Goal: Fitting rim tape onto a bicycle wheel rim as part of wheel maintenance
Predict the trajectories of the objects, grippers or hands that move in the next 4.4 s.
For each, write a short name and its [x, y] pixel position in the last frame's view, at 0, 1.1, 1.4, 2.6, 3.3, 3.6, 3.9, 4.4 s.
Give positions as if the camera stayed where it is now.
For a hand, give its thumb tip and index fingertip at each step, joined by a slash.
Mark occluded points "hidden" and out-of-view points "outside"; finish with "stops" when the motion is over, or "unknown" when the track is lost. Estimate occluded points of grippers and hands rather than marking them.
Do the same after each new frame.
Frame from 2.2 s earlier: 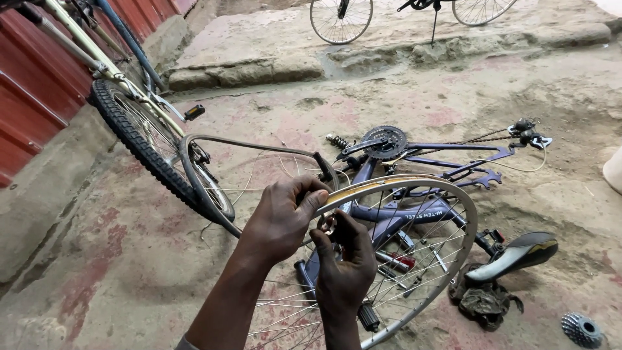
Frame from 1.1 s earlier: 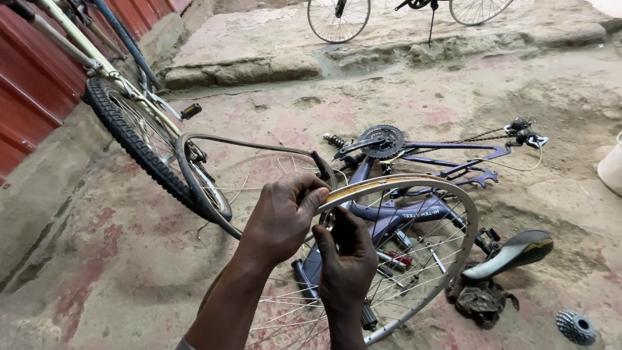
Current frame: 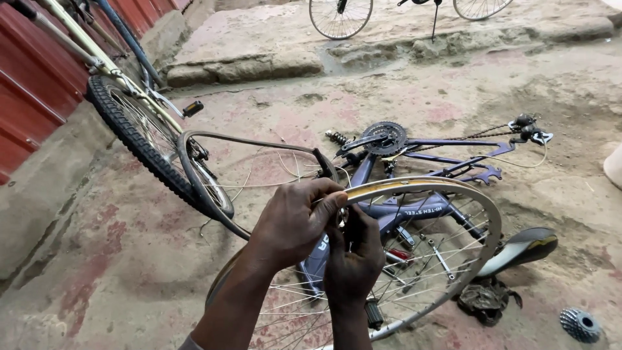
left hand: [343, 198]/[346, 198] [345, 197]/[342, 184] [341, 199]/[340, 186] [343, 200]/[346, 185] [339, 184]/[342, 197] [334, 194]/[340, 196] [330, 197]/[336, 191] [330, 194]/[333, 203]
right hand: [328, 226]/[347, 209] [355, 212]/[343, 209] [329, 224]/[357, 205] [351, 210]/[339, 213] [348, 216]/[340, 208] [349, 212]/[349, 207] [317, 224]/[339, 197] [350, 209]/[341, 209]

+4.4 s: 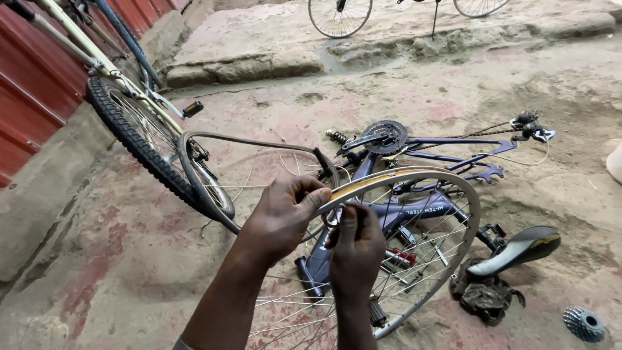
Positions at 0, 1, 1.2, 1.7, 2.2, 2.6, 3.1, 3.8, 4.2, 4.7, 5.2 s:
left hand: [327, 195]/[330, 204] [333, 199]/[346, 194] [330, 198]/[342, 196] [328, 195]/[340, 194] [331, 198]/[334, 209] [330, 194]/[334, 204] [332, 198]/[345, 198] [326, 194]/[340, 193] [328, 194]/[339, 194] [324, 192]/[334, 200] [330, 193]/[341, 205]
right hand: [347, 210]/[339, 210] [345, 205]/[324, 223] [347, 207]/[329, 216] [330, 224]/[340, 207] [339, 219]/[346, 211] [359, 215]/[328, 225] [355, 207]/[324, 230] [334, 225]/[332, 212] [334, 226]/[332, 213] [334, 226]/[332, 211] [358, 210]/[330, 227]

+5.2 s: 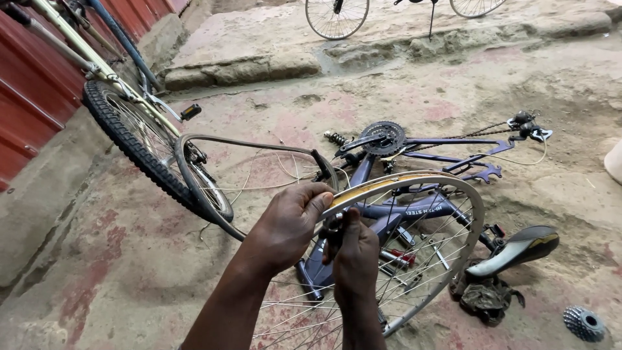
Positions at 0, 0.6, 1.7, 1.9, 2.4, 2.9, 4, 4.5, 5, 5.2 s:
left hand: [327, 197]/[338, 209] [326, 197]/[335, 205] [321, 195]/[333, 205] [320, 193]/[327, 207] [324, 191]/[326, 204] [321, 191]/[326, 202] [323, 193]/[330, 209] [323, 193]/[322, 209] [328, 197]/[334, 204] [327, 196]/[331, 207]
right hand: [356, 213]/[328, 230] [348, 212]/[323, 227] [347, 227]/[316, 226] [315, 230]/[342, 211] [342, 214]/[342, 210] [346, 221]/[324, 224] [351, 214]/[324, 227] [353, 216]/[326, 222] [353, 223]/[332, 217] [327, 229]/[332, 215]

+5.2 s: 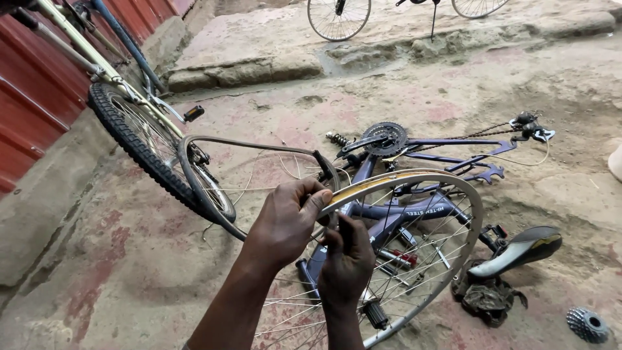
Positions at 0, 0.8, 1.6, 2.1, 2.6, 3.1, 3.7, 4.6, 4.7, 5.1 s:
left hand: [326, 196]/[330, 207] [324, 194]/[329, 209] [324, 194]/[329, 209] [322, 196]/[332, 200] [321, 192]/[323, 211] [321, 197]/[336, 194] [319, 193]/[328, 200] [318, 194]/[328, 201] [319, 193]/[325, 212] [320, 192]/[325, 207]
right hand: [326, 229]/[332, 215] [320, 230]/[332, 217] [323, 231]/[332, 217] [349, 215]/[325, 236] [321, 230]/[334, 217] [341, 214]/[322, 231] [320, 233]/[334, 218] [341, 215]/[322, 223] [348, 217]/[322, 216] [318, 236]/[333, 210]

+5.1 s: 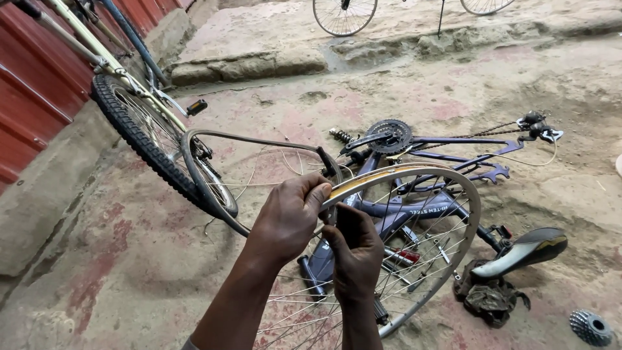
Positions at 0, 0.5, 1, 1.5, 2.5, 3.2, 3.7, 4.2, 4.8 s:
silver spoked wheel with yellow rim strip: [365, 267] [368, 267] [369, 267] [370, 267] [371, 267] [375, 271] [372, 269] [369, 267] [392, 245]
small round metal spoke wrench: [331, 214] [336, 212] [336, 212] [337, 211] [341, 213] [346, 219] [339, 214] [337, 211] [337, 205]
left hand: [326, 187]/[331, 203] [327, 187]/[333, 201] [328, 187]/[334, 199] [328, 187]/[335, 199] [333, 190]/[339, 201] [336, 193]/[341, 198] [333, 191]/[337, 197] [339, 202]/[332, 190] [342, 186]/[337, 203]
right hand: [322, 231]/[338, 206] [323, 227]/[343, 201] [343, 219]/[332, 204] [346, 217]/[343, 201] [346, 212]/[348, 201] [356, 211]/[343, 211] [349, 215]/[350, 205] [331, 219]/[322, 230] [346, 202]/[327, 206]

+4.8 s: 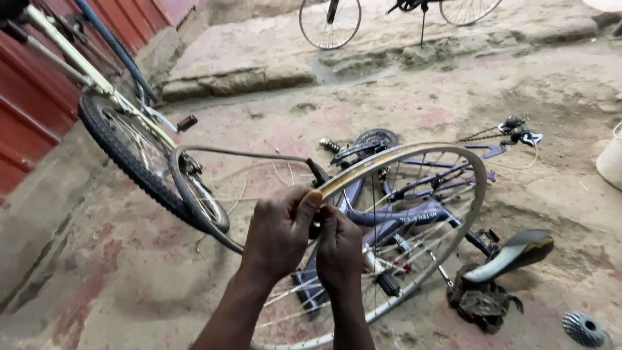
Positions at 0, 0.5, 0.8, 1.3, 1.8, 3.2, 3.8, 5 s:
silver spoked wheel with yellow rim strip: [369, 251] [364, 250] [355, 238] [356, 229] [355, 225] [371, 235] [370, 236] [354, 233]
small round metal spoke wrench: [319, 214] [315, 219] [314, 221] [320, 221] [316, 222] [319, 225] [354, 231] [334, 225]
left hand: [319, 195]/[317, 212] [311, 186]/[312, 207] [309, 199]/[319, 203] [313, 201]/[325, 193] [313, 197]/[320, 211] [317, 204]/[322, 212] [311, 209]/[324, 189] [293, 195]/[305, 190]
right hand: [327, 211]/[309, 216] [318, 220]/[311, 212] [325, 218]/[322, 209] [328, 220]/[311, 225] [314, 230]/[323, 216] [340, 223]/[307, 230] [352, 221]/[358, 200] [340, 225]/[334, 211]

